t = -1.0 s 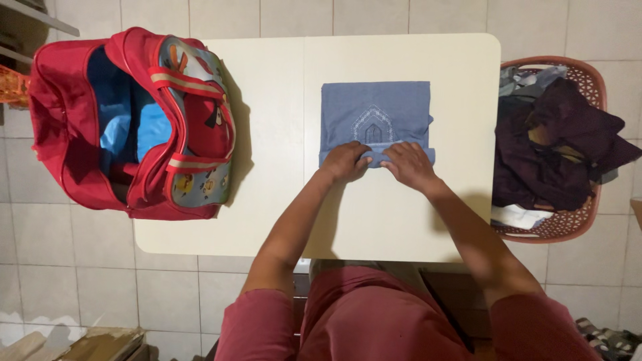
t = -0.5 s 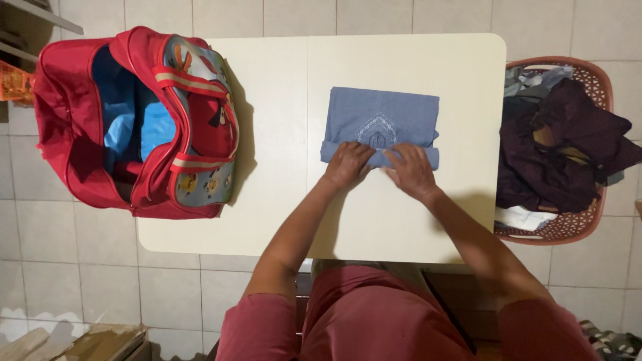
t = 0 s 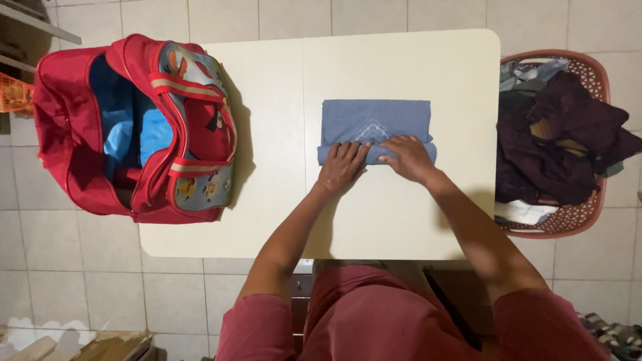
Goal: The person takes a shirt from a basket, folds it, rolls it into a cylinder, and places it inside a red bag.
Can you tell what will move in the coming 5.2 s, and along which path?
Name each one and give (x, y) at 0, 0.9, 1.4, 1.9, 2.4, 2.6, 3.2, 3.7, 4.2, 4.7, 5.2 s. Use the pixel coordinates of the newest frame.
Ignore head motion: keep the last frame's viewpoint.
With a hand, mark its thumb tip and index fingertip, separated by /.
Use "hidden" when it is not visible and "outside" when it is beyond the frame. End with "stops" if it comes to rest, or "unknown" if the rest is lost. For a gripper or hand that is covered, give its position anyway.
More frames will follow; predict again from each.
blue shirt: (376, 134) (382, 133) (383, 131) (385, 129) (389, 137) (392, 144) (391, 147) (419, 62) (165, 65) (175, 122) (203, 134)
red duffel bag with cartoon print: (134, 130) (134, 130) (134, 130) (134, 130) (134, 130) (134, 130) (134, 130) (148, 135) (192, 126) (194, 126) (169, 123)
left hand: (367, 170)/(367, 143) (376, 164)/(376, 130) (379, 144)/(373, 131) (379, 107)/(365, 117) (388, 136)/(368, 132) (380, 160)/(359, 142) (380, 156)/(366, 136) (204, 130)/(192, 128) (131, 125)/(93, 117) (138, 120)/(123, 115) (107, 118)/(105, 119)
right hand: (381, 160)/(381, 145) (381, 156)/(381, 131) (375, 152)/(383, 120) (387, 112)/(387, 117) (379, 151)/(391, 130) (382, 158)/(389, 134) (385, 162)/(385, 132) (427, 82)/(415, 60) (172, 101)/(174, 84) (176, 135)/(170, 109) (203, 143)/(208, 121)

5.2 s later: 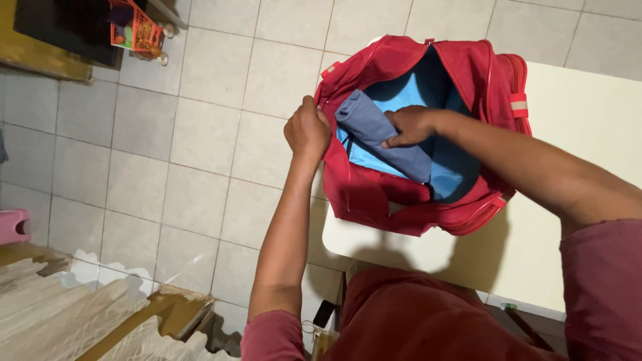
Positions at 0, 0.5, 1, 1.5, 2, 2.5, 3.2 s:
blue shirt: (382, 137) (379, 151) (391, 159) (388, 160) (387, 162) (386, 163) (355, 156)
red duffel bag with cartoon print: (421, 135) (428, 122) stops
left hand: (318, 106)/(313, 106) (403, 112)/(389, 114) (392, 118)/(375, 121) (394, 120)/(380, 117) (390, 120)/(378, 120) (360, 154)/(356, 152) (345, 151)/(349, 143)
right hand: (386, 148)/(385, 124) (366, 158)/(359, 135) (377, 164)/(369, 147) (365, 163)/(369, 148) (364, 160)/(369, 149) (399, 171)/(396, 150) (425, 161)/(418, 140)

